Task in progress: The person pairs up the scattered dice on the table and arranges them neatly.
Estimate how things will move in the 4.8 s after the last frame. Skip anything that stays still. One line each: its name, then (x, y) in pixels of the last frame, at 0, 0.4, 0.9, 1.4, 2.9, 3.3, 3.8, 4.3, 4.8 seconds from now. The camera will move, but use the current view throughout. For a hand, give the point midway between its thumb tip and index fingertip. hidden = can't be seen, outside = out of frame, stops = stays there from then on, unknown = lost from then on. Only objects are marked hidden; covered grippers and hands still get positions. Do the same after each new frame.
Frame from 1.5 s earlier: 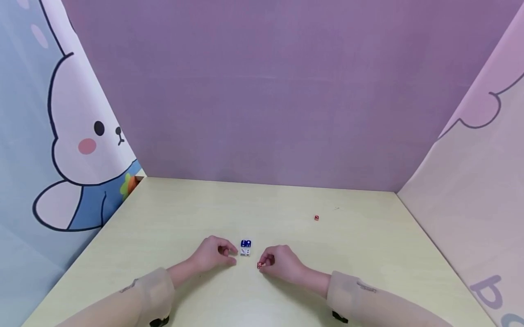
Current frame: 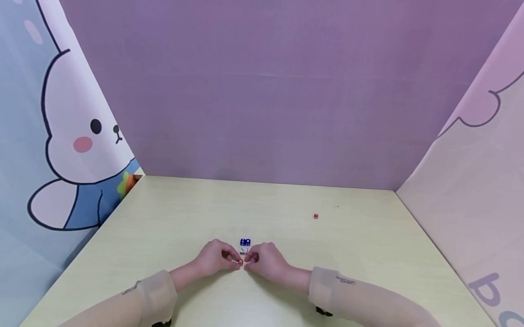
small red die: (316, 216) (316, 216) (316, 216) (316, 216) (311, 224) (308, 230) (301, 239) (289, 249) (276, 261)
right hand: (244, 266) (270, 260) (307, 235) (320, 218) (311, 226) (308, 232) (301, 242) (290, 252) (277, 265)

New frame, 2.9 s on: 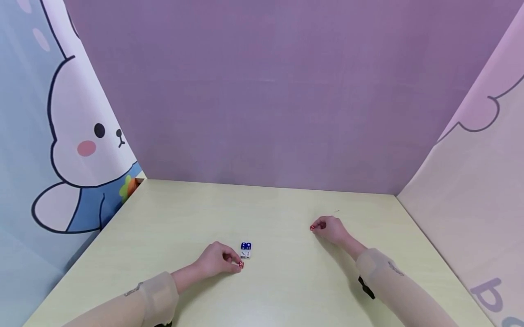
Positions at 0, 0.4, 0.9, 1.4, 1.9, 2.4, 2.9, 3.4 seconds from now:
small red die: (312, 228) (308, 234) (301, 242) (290, 253) (277, 264) (259, 269) (247, 265) hidden
right hand: (312, 230) (309, 236) (302, 246) (290, 256) (277, 269) (259, 273) (248, 269) unknown

